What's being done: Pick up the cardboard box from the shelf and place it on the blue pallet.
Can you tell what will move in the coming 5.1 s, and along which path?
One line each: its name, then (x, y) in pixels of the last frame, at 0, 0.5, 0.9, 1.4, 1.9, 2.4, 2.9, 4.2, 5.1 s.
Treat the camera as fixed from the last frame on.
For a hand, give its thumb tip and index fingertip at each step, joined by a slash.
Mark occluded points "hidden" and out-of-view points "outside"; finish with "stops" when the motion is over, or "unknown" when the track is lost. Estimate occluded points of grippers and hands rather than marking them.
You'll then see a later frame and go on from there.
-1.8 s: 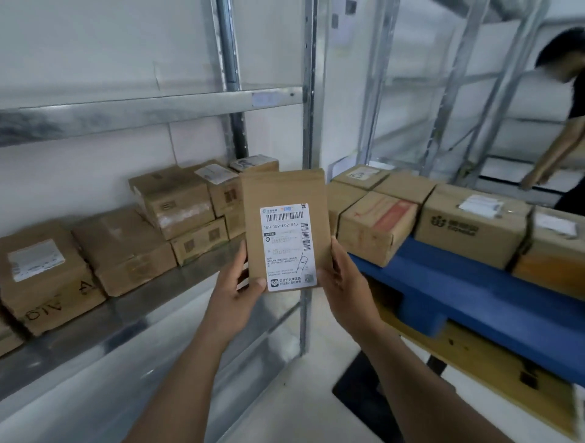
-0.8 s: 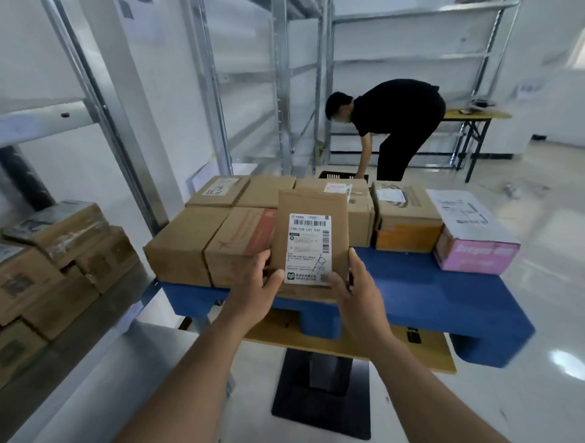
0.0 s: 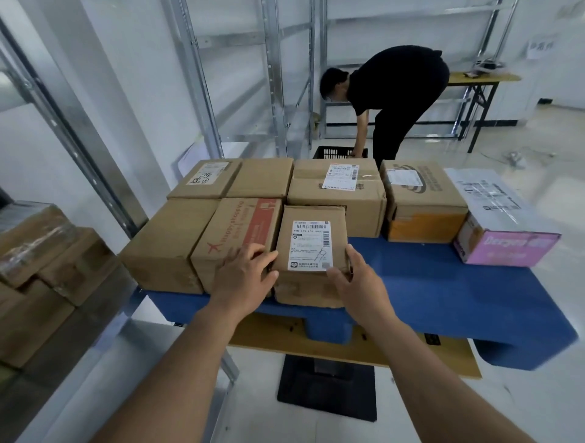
POP MART box with cartoon flower drawing: outside outside outside outside outside outside outside (260, 248) (427, 219)
left hand: (276, 267)/(274, 244) (245, 305)/(231, 269) (140, 432)/(109, 388) outside outside outside outside (257, 348)/(190, 287) (400, 243)/(374, 201)
right hand: (329, 265)/(347, 239) (300, 283)/(302, 251) (193, 391)/(188, 344) outside outside outside outside (329, 304)/(333, 237) (461, 251)/(473, 221)

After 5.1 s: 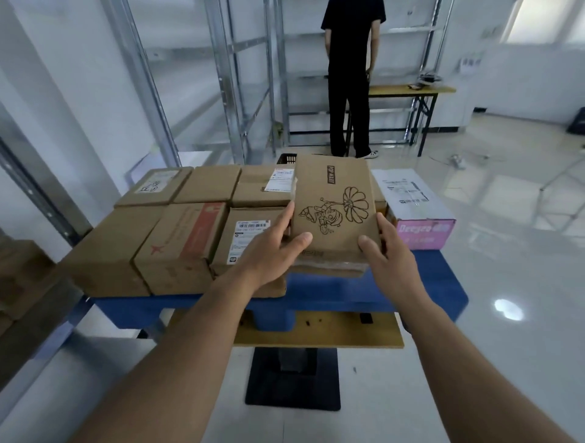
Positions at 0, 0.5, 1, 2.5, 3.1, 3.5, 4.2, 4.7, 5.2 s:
POP MART box with cartoon flower drawing: (334, 210) (321, 248) (320, 243) (316, 246) stops
brown box with taped white label: outside outside outside outside outside outside outside outside (176, 233)
left hand: (310, 231)/(292, 198) (298, 269)/(292, 236) (297, 262)/(292, 232) (94, 380)/(42, 358) outside outside outside outside (191, 298)/(141, 254)
right hand: (362, 236)/(373, 210) (340, 261)/(346, 240) (338, 254)/(343, 235) (146, 334)/(147, 308) outside outside outside (23, 319)/outside (236, 272)/(227, 227)

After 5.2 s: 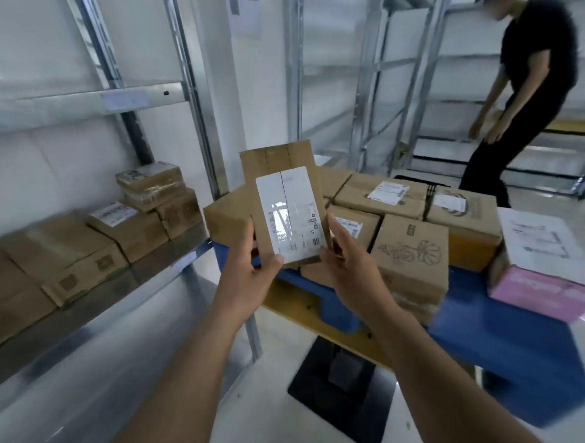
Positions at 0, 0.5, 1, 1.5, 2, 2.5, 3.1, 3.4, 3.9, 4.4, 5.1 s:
brown box with taped white label: (286, 205) (483, 210) (505, 262) (496, 269) (483, 283) (474, 287) stops
left hand: (283, 253)/(261, 208) (462, 257)/(446, 198) (491, 285)/(466, 239) (492, 290)/(463, 242) (481, 302)/(459, 259) (456, 296)/(456, 271) (419, 282)/(413, 245) (353, 275)/(342, 243) (221, 263)/(207, 237) (139, 219)/(127, 208) (132, 175)/(133, 182)
right hand: (322, 246)/(326, 208) (519, 270)/(538, 235) (546, 300)/(542, 273) (533, 294)/(525, 272) (514, 304)/(514, 287) (488, 301)/(501, 277) (472, 280)/(484, 256) (387, 263)/(389, 244) (249, 247)/(247, 237) (176, 205)/(181, 194) (166, 166)/(175, 170)

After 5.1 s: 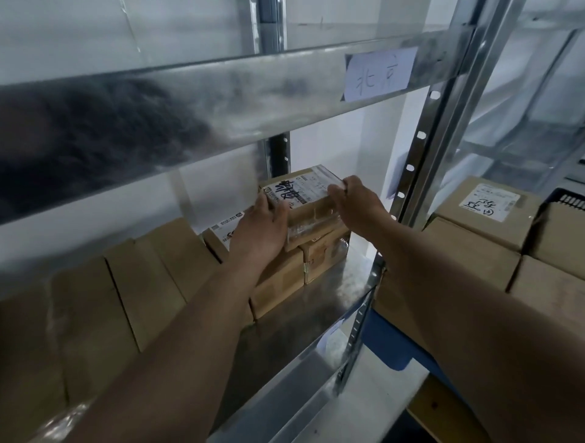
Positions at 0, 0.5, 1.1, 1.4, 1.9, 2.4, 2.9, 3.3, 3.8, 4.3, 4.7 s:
small taped box with black handwriting on label: (303, 201) (321, 232) outside outside hidden hidden hidden hidden hidden hidden hidden
left hand: (286, 197)/(279, 200) (292, 253)/(285, 222) outside outside unknown
right hand: (332, 183)/(337, 185) (359, 232)/(363, 209) outside outside unknown

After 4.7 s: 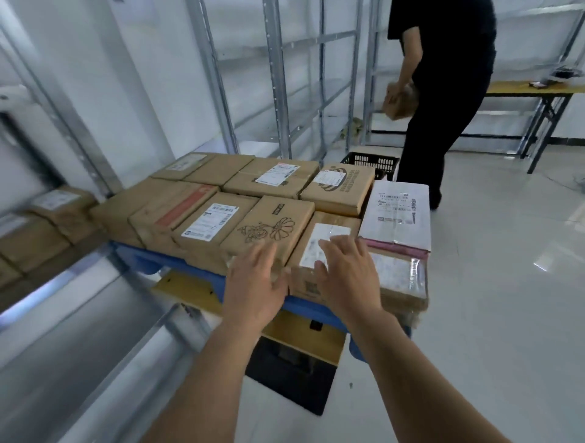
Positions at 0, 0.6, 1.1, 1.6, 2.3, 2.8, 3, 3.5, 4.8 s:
left hand: (287, 266)/(275, 236) (73, 359)/(52, 325) outside unknown
right hand: (318, 257)/(321, 236) (113, 338)/(123, 323) outside unknown

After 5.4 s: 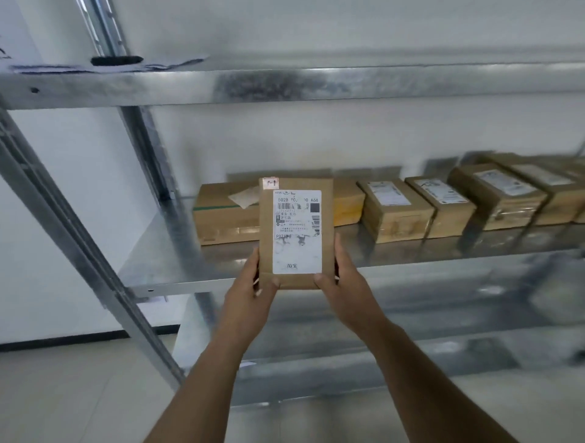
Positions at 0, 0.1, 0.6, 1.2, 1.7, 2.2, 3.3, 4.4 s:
small brown box with white label and corner sticker: (296, 233) (331, 233) (523, 235) outside outside outside outside outside
left hand: (276, 277)/(266, 239) (312, 277)/(300, 238) (508, 280)/(490, 237) outside outside outside outside outside
right hand: (313, 267)/(330, 228) (349, 265)/(361, 229) (556, 272)/(563, 243) outside outside outside outside outside

